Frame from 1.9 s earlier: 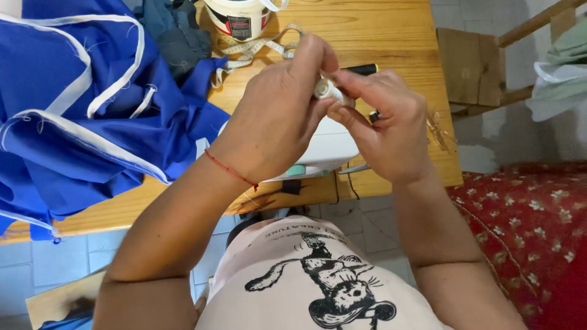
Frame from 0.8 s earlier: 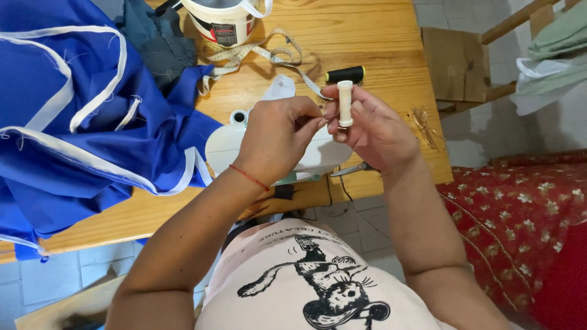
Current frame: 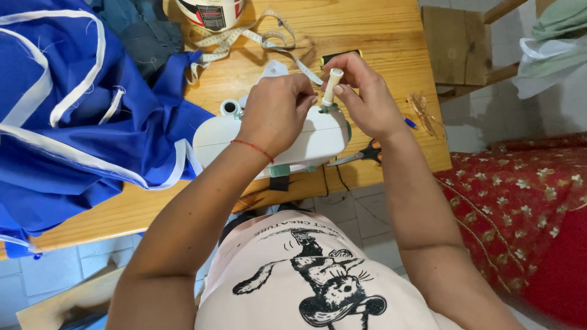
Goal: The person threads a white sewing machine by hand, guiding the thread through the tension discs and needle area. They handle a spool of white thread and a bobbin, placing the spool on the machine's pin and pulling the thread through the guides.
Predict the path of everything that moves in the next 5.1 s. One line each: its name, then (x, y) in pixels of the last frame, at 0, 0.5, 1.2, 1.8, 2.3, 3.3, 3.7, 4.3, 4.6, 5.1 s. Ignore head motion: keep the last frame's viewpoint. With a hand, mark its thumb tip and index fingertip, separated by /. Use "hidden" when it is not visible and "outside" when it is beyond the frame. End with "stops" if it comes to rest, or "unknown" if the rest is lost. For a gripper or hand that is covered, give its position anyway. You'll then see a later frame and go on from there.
left hand: (312, 97)/(308, 103) (307, 111)/(309, 109) (310, 114)/(311, 113) (313, 115)/(315, 117) (312, 115)/(315, 117) (327, 123)/(354, 77) (339, 108)/(344, 108) (311, 87)/(326, 84) (287, 112)/(293, 102) (325, 179)/(329, 130)
right hand: (334, 84)/(326, 72) (332, 92)/(323, 69) (346, 88)/(349, 51) (356, 120)/(352, 124) (345, 139)/(346, 149) (341, 115)/(342, 118) (360, 110)/(358, 111) (392, 128)/(393, 131) (415, 128)/(410, 135) (372, 180)/(370, 182)

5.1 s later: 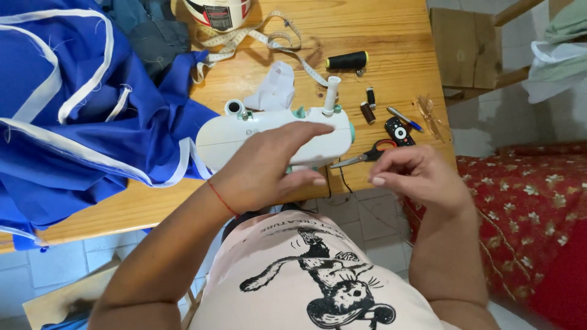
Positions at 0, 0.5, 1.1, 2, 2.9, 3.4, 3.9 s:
left hand: (324, 180)/(329, 131) (239, 109)/(246, 112) (299, 160)/(299, 106) (279, 118)/(279, 123) (297, 134)/(304, 134) (324, 160)/(331, 162) (349, 139)/(352, 141)
right hand: (372, 182)/(370, 184) (362, 133)/(362, 133) (304, 163)/(305, 162) (321, 97)/(323, 101) (369, 84)/(367, 83) (356, 136)/(355, 137) (381, 140)/(368, 149)

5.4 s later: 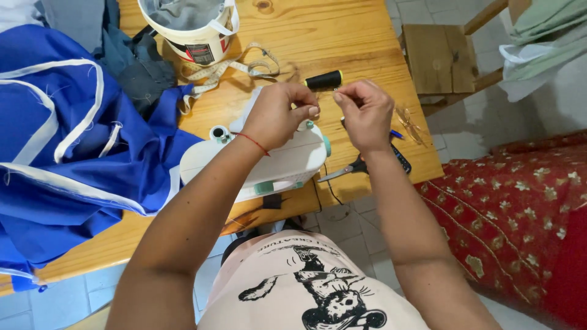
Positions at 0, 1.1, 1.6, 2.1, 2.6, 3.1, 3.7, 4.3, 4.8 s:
left hand: (314, 108)/(317, 106) (301, 135)/(318, 125) (310, 130)/(315, 126) (310, 129)/(309, 128) (308, 128)/(311, 125) (311, 121)/(311, 120) (311, 124)/(312, 122) stops
right hand: (337, 93)/(336, 92) (305, 129)/(310, 134) (318, 126)/(316, 127) (316, 120)/(317, 122) (312, 122)/(319, 108) (320, 123)/(324, 118) (329, 180)/(331, 178) (313, 128)/(317, 125) (328, 126)/(327, 116)

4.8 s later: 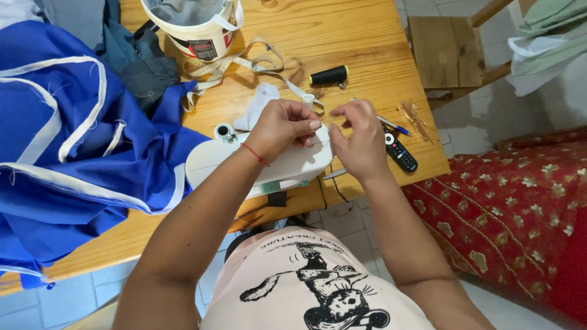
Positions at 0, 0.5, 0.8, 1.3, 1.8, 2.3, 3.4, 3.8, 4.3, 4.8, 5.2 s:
red and black scissors: (337, 173) (337, 173) (337, 173) (337, 173) (337, 173) (337, 173) (337, 173) (337, 173) (337, 173) (376, 162) (387, 162)
left hand: (319, 126)/(318, 125) (319, 127)/(318, 126) (318, 124)/(318, 124) (316, 122)/(317, 122) (317, 123)/(317, 123) (317, 123)/(317, 121) (315, 125)/(317, 124) (315, 165)/(319, 163) (324, 159)/(328, 147) (318, 157)/(319, 133) (317, 158)/(317, 130)
right hand: (335, 126)/(334, 115) (327, 123)/(325, 126) (324, 123)/(327, 125) (340, 173)/(342, 170) (337, 133)/(327, 134) (328, 130)/(328, 125) (355, 145)/(360, 146) (342, 160)/(347, 159) (328, 174)/(332, 172) (344, 177)/(339, 174) (360, 172)/(352, 163)

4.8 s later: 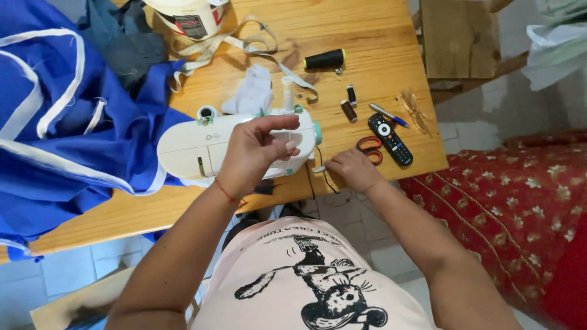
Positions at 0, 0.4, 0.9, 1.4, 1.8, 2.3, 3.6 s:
red and black scissors: (358, 154) (371, 153) (366, 148) (357, 143) (375, 141) (354, 148) hidden
left hand: (294, 146)/(297, 120) (293, 146)/(295, 116) (293, 145)/(296, 115) (299, 146)/(303, 115) (295, 149)/(296, 109) (290, 154)/(305, 139) (179, 97)/(197, 90)
right hand: (333, 168)/(328, 165) (349, 163)/(341, 154) (320, 139)/(318, 138) (305, 135)/(306, 131) (338, 120)/(342, 123) (334, 130)/(335, 119) (255, 122)/(251, 119)

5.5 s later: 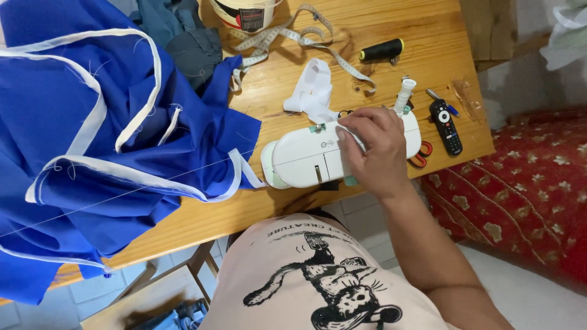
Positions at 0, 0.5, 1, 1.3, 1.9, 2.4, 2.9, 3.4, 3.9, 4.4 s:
large white thread spool: hidden hidden (17, 179) (160, 157) (272, 148) (233, 62) (278, 19) (311, 78) (300, 81) (291, 83)
right hand: (342, 129)/(340, 123) (266, 162)/(265, 130) (295, 119)/(287, 129) (349, 19)/(340, 35) (194, 96)/(191, 109) (358, 128)/(353, 138) (352, 138)/(352, 141) (354, 176)/(357, 175) (352, 180)/(350, 182) (346, 167)/(343, 164)

